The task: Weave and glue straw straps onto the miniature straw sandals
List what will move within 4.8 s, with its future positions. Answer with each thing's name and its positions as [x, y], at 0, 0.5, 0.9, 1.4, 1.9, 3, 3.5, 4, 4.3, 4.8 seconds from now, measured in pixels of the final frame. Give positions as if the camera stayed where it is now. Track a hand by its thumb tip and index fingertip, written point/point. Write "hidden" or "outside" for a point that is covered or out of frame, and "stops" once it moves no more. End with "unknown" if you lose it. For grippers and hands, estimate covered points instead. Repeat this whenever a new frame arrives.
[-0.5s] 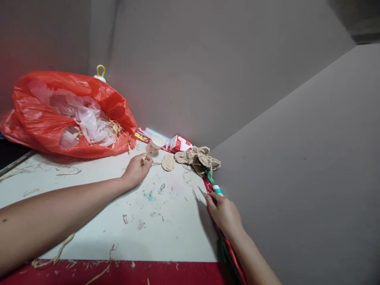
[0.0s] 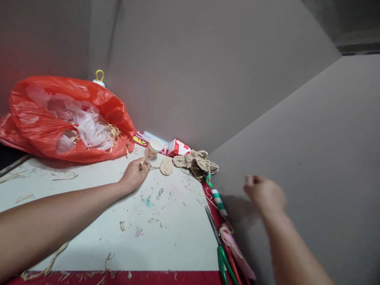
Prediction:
small metal tweezers: [205, 192] [210, 186] [190, 189] [191, 192] [189, 191] [180, 206] [274, 220] [318, 234] [183, 186] [174, 179]
left hand: [150, 166]/[151, 168] [150, 168]/[151, 170] [150, 168]/[152, 170] [151, 168]/[152, 171] [150, 168]/[152, 171] [151, 168]/[152, 171] [151, 168]/[153, 171] [151, 165]/[151, 167] [147, 157]/[147, 159] [148, 158]/[147, 160]

